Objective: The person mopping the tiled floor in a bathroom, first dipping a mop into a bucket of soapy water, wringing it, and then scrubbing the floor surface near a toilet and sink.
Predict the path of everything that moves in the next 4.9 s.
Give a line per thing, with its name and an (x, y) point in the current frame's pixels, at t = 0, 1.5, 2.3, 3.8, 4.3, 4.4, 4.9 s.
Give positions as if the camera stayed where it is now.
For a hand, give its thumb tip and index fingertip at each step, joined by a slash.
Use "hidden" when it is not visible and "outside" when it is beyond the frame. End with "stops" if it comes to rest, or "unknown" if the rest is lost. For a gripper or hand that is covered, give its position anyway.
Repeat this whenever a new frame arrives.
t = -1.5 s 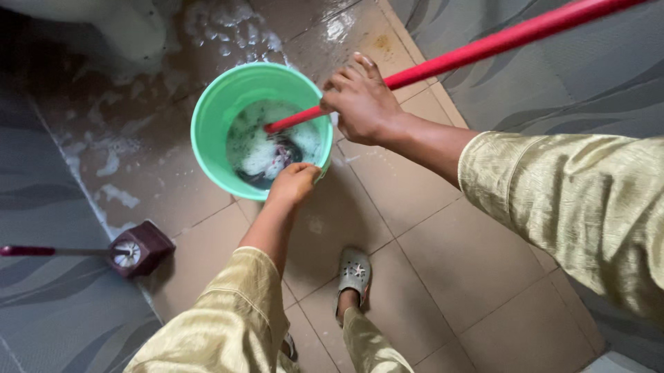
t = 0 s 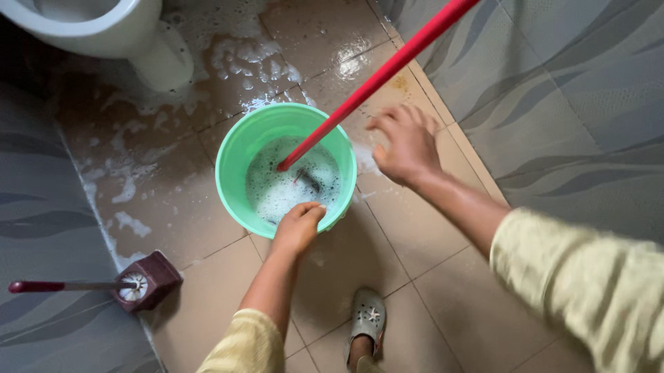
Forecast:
maroon toilet brush with holder: (138, 284) (120, 299) (288, 279) (523, 263) stops
left hand: (323, 209)/(320, 208) (111, 348)/(125, 339) (248, 308)/(252, 305) (395, 297)/(392, 295) (317, 274)/(320, 273) (287, 267)/(290, 263) (263, 247)/(265, 250)
right hand: (382, 149)/(374, 129) (113, 281)/(125, 271) (323, 286)/(333, 286) (572, 266)/(547, 274) (403, 250)/(400, 250) (376, 245)/(374, 240) (291, 184)/(292, 171)

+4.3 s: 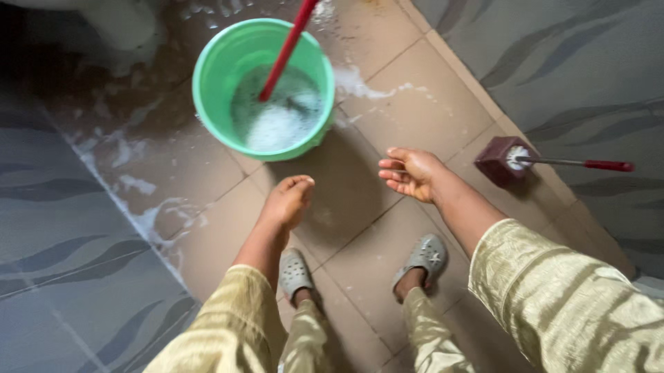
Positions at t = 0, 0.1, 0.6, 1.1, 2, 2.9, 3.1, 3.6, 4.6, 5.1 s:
red-handled string mop: (287, 50) (287, 50) (287, 50) outside (375, 159) (355, 161) (366, 159) (374, 155) (339, 116) (329, 110)
left hand: (311, 179)/(315, 181) (282, 177)/(286, 176) (258, 166)/(262, 170) (234, 85)/(234, 73) (264, 131)/(263, 128) (267, 133)/(268, 131) (272, 138)/(273, 135) (263, 116)/(270, 124) (271, 66)/(313, 67) (221, 66)/(242, 51)
right hand: (391, 152)/(389, 155) (363, 149)/(362, 148) (273, 101)/(272, 90) (316, 60)/(297, 55) (319, 136)/(307, 111) (297, 143)/(284, 128) (305, 139)/(304, 116) (289, 132)/(285, 123) (257, 86)/(256, 100) (251, 45)/(214, 43)

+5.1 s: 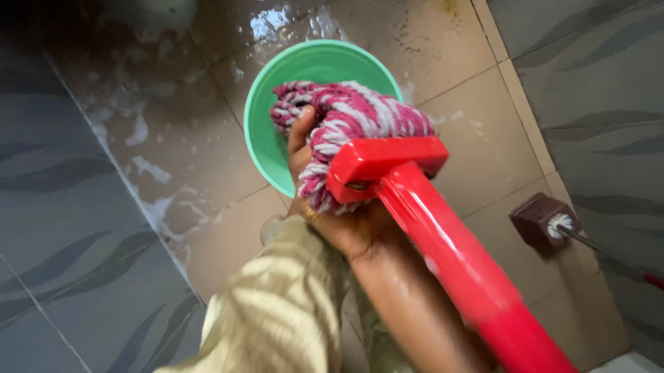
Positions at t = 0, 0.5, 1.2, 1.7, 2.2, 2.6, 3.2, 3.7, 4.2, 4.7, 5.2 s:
red-handled string mop: (425, 218) (414, 226) (356, 241) (398, 228) (383, 220) (353, 220) (350, 211) (237, 236) (233, 245) (170, 195) outside
left hand: (295, 117)/(321, 100) (319, 51)/(335, 68) (354, 98)/(339, 77) (282, 85)/(311, 78) (302, 60)/(314, 67) (347, 86)/(338, 85) (269, 72)/(289, 89) (139, 119)/(173, 113) (163, 211)/(171, 195) (187, 178)/(208, 178) (124, 324)/(158, 270)
right hand: (359, 141)/(312, 126) (399, 164)/(348, 156) (347, 130)/(314, 164) (388, 171)/(332, 177) (375, 159)/(328, 171) (331, 126)/(319, 137) (318, 124)/(297, 128) (136, 150)/(195, 107) (241, 271)/(245, 236) (225, 243)/(213, 206) outside/(257, 372)

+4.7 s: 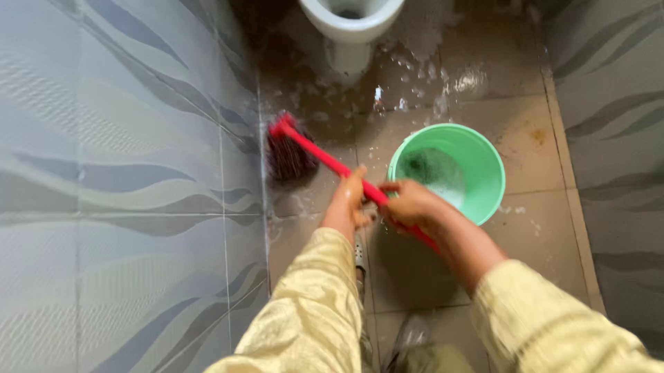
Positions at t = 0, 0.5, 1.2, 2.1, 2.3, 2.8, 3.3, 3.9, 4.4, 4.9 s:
red-handled string mop: (348, 174) (408, 298) (350, 237) (275, 64) (288, 101) (299, 156) (288, 65) (300, 106) (292, 34) (385, 164)
left hand: (363, 169)/(358, 177) (360, 218)/(355, 206) (351, 231)/(363, 235) (311, 160)/(269, 121) (306, 220)/(268, 163) (297, 323)/(264, 238) (302, 142)/(275, 121) (309, 94)/(307, 109) (259, 71)/(249, 73) (370, 186)/(381, 149)
right hand: (382, 213)/(373, 191) (408, 324)/(395, 289) (348, 257)/(349, 246) (284, 94)/(286, 83) (288, 128)/(294, 118) (275, 179)/(274, 193) (284, 103)/(291, 109) (305, 158)/(317, 109) (289, 65)/(298, 42) (395, 201)/(409, 161)

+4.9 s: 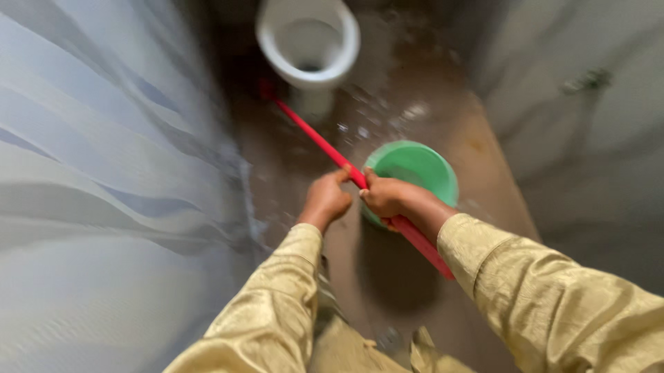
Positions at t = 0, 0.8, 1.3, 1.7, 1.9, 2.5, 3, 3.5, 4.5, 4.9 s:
red-handled string mop: (353, 173) (321, 131) (301, 105) (347, 153) (359, 167) (388, 177) (391, 206) (385, 214) (376, 57) (370, 75)
left hand: (344, 192)/(348, 163) (339, 151)/(340, 128) (316, 148)/(327, 126) (365, 167)/(347, 161) (370, 176)/(358, 175) (426, 209)/(430, 179) (395, 214)/(390, 201) (375, 201)/(367, 194) (355, 92)/(340, 96) (367, 93)/(358, 92)
right hand: (365, 198)/(370, 168) (384, 197)/(375, 180) (339, 166)/(334, 145) (434, 243)/(426, 234) (454, 274)/(453, 265) (478, 251)/(465, 237) (530, 313)/(504, 295) (537, 308)/(504, 259) outside/(391, 21) outside

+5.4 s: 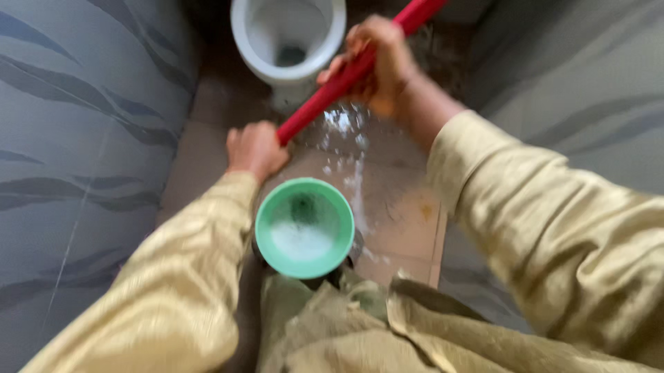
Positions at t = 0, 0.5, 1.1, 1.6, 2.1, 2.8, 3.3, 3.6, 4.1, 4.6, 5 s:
red-handled string mop: (322, 99) (369, 107) (285, 185) (330, 138) (470, 143) (325, 179) (406, 288) outside (411, 353) (387, 122) (382, 102)
left hand: (291, 149)/(283, 148) (348, 129)/(343, 122) (259, 214)/(257, 217) (294, 165)/(292, 174) (415, 151)/(415, 144) (288, 173)/(289, 169) (380, 229)/(386, 223) (425, 367)/(434, 351) (397, 313)/(395, 299) (360, 112)/(383, 83) (363, 93)/(379, 73)
right hand: (360, 34)/(361, 53) (425, 50)/(419, 65) (281, 159)/(280, 172) (345, 100)/(344, 117) (547, 120)/(529, 133) (330, 167)/(320, 179) (410, 335)/(406, 325) outside (424, 365)/(401, 348) (386, 102)/(382, 94) (376, 76)/(374, 72)

